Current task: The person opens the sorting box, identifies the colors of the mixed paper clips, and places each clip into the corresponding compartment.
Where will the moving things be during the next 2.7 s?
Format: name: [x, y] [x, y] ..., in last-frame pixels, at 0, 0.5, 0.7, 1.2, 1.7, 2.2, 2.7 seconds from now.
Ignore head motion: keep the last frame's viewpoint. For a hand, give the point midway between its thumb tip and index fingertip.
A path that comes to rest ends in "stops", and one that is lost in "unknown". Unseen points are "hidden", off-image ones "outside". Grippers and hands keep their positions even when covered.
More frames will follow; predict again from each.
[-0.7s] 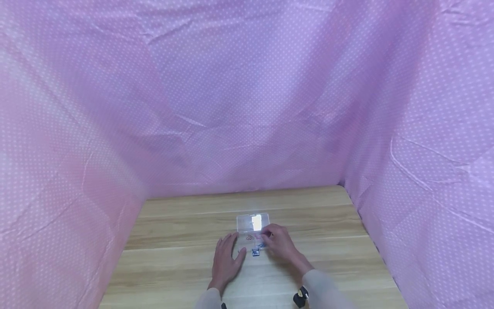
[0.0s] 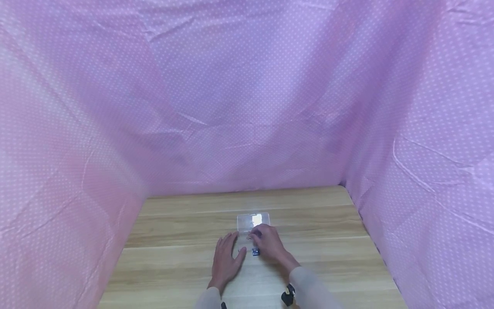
right hand: [249, 238] [248, 238] [247, 237] [247, 236] [249, 235] [257, 234] [273, 235]

